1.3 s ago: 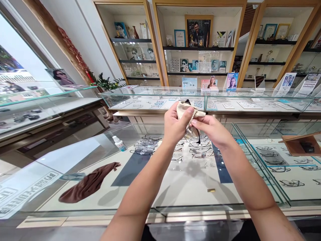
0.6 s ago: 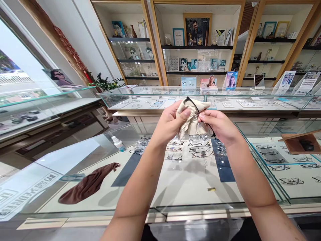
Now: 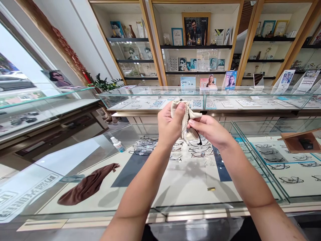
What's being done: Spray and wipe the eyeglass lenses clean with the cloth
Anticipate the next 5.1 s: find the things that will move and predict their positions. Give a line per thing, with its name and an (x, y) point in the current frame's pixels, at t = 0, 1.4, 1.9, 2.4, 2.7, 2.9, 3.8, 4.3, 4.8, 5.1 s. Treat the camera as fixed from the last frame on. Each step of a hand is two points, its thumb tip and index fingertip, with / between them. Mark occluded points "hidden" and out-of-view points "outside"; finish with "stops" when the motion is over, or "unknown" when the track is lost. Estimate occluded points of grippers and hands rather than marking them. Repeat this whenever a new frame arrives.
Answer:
beige cleaning cloth: (185, 119) (189, 117) (195, 119) (193, 118) (193, 117) (193, 117) (193, 116) (187, 112) (187, 111) (187, 116)
black half-rim eyeglasses: (192, 126) (192, 127) (197, 129) (195, 129) (195, 128) (195, 129) (195, 129) (191, 121) (195, 116) (193, 123)
left hand: (186, 101)/(185, 111) (194, 107)/(188, 115) (200, 109)/(197, 114) (197, 106)/(193, 113) (196, 104)/(192, 113) (195, 104)/(192, 113) (195, 104)/(192, 112) (189, 101)/(187, 109) (196, 110)/(191, 106) (196, 109)/(190, 113)
right hand: (184, 122)/(187, 127) (200, 109)/(199, 111) (193, 113)/(195, 114) (192, 116)/(192, 111) (192, 117)/(192, 111) (192, 119)/(193, 111) (193, 117)/(197, 116) (208, 104)/(213, 117) (188, 119)/(192, 122) (189, 127)/(186, 127)

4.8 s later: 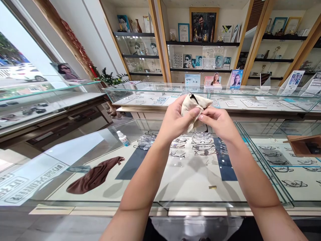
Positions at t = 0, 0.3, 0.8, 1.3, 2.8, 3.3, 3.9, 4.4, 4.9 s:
beige cleaning cloth: (195, 108) (195, 114) (195, 112) (194, 113) (192, 100) (209, 112) (217, 182) stops
black half-rim eyeglasses: (202, 114) (200, 121) (201, 115) (198, 121) (198, 111) (217, 104) (228, 101) (225, 104) (218, 110)
left hand: (204, 108)/(199, 104) (204, 107)/(197, 111) (199, 112)/(198, 110) (188, 95)/(193, 108) (185, 97)/(195, 91) (213, 112)/(218, 120) (224, 175)/(217, 175) (208, 135)/(198, 138) (193, 113)/(187, 116)
right hand: (195, 116)/(198, 120) (196, 124)/(193, 124) (200, 116)/(202, 119) (195, 122)/(194, 123) (198, 114)/(197, 117) (217, 102)/(215, 110) (228, 95)/(226, 104) (226, 98)/(225, 106) (218, 107)/(220, 116)

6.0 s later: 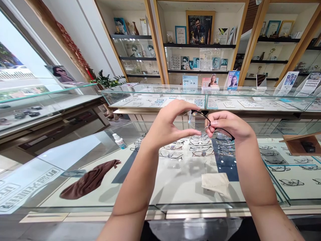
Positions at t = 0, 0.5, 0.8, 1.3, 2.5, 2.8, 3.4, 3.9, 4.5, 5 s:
black half-rim eyeglasses: (209, 123) (197, 111) (193, 106) (193, 107) (198, 98) (198, 98) (197, 99) (198, 98) (201, 99) (202, 99)
left hand: (204, 135)/(200, 110) (190, 121)/(180, 97) (186, 114)/(174, 93) (187, 116)/(175, 92) (193, 112)/(176, 83) (192, 111)/(170, 83) (194, 108)/(168, 82) (191, 106)/(170, 86) (195, 110)/(175, 86) (195, 110)/(172, 88)
right hand: (208, 122)/(212, 131) (240, 81)/(233, 105) (239, 84)/(235, 106) (238, 84)/(233, 110) (229, 94)/(224, 95) (229, 94)/(224, 96) (224, 93)/(220, 100) (226, 93)/(223, 102) (232, 94)/(228, 96) (234, 94)/(229, 92)

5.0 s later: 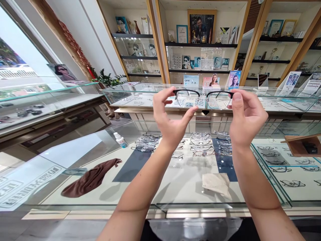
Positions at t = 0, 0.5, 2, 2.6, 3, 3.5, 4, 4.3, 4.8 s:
black half-rim eyeglasses: (204, 98) (203, 99) (201, 98) (194, 99) (204, 107) (211, 100) (189, 117) (185, 122) (182, 129)
left hand: (196, 109)/(173, 87) (199, 111)/(173, 90) (196, 111)/(171, 83) (188, 104)/(162, 79) (186, 98)/(189, 97) (192, 101)/(200, 111) (138, 144)/(138, 148) (149, 145)/(149, 145) (150, 148)/(154, 144)
right hand: (236, 94)/(231, 91) (229, 93)/(223, 91) (230, 92)/(222, 94) (220, 98)/(217, 97) (202, 113)/(201, 97) (205, 108)/(203, 104) (192, 125)/(195, 124) (187, 126)/(190, 126) (182, 130)/(183, 130)

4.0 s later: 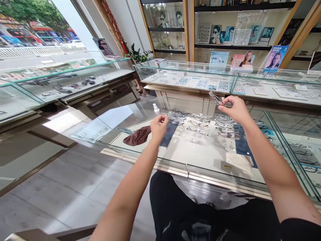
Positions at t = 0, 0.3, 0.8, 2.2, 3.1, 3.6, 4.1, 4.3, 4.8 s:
black half-rim eyeglasses: (218, 100) (210, 104) (204, 112) hidden hidden hidden hidden hidden hidden
thin black full-rim eyeglasses: hidden hidden hidden (224, 122) (225, 129) (226, 129) (227, 129) (227, 128) (224, 132)
left hand: (168, 118)/(168, 121) (175, 121)/(176, 120) (175, 123)/(179, 121) (225, 123)/(218, 124) (226, 129)/(220, 131) (224, 130)/(221, 131) (225, 128)/(221, 130) (225, 128)/(221, 129) (224, 129)/(218, 131)
right hand: (219, 107)/(222, 107) (211, 109)/(213, 109) (204, 113)/(205, 112) (235, 123)/(240, 129) (224, 131)/(225, 135) (229, 128)/(225, 132) (230, 128)/(225, 130) (229, 127)/(225, 130) (228, 129)/(225, 134)

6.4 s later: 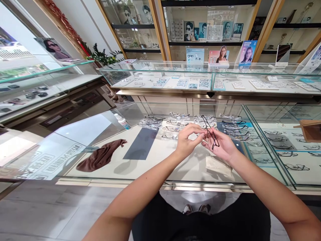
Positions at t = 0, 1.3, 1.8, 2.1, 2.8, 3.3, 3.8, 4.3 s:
left hand: (204, 133)/(205, 134) (203, 133)/(202, 136) (201, 135)/(202, 138) (202, 134)/(202, 137) (203, 133)/(204, 136) (201, 134)/(202, 137) (201, 135)/(201, 140) (203, 134)/(205, 117)
right hand: (209, 127)/(211, 131) (212, 128)/(212, 133) (208, 129)/(210, 134) (209, 127)/(213, 132) (210, 127)/(213, 132) (209, 129)/(212, 135) (209, 129)/(212, 135) (212, 129)/(218, 136)

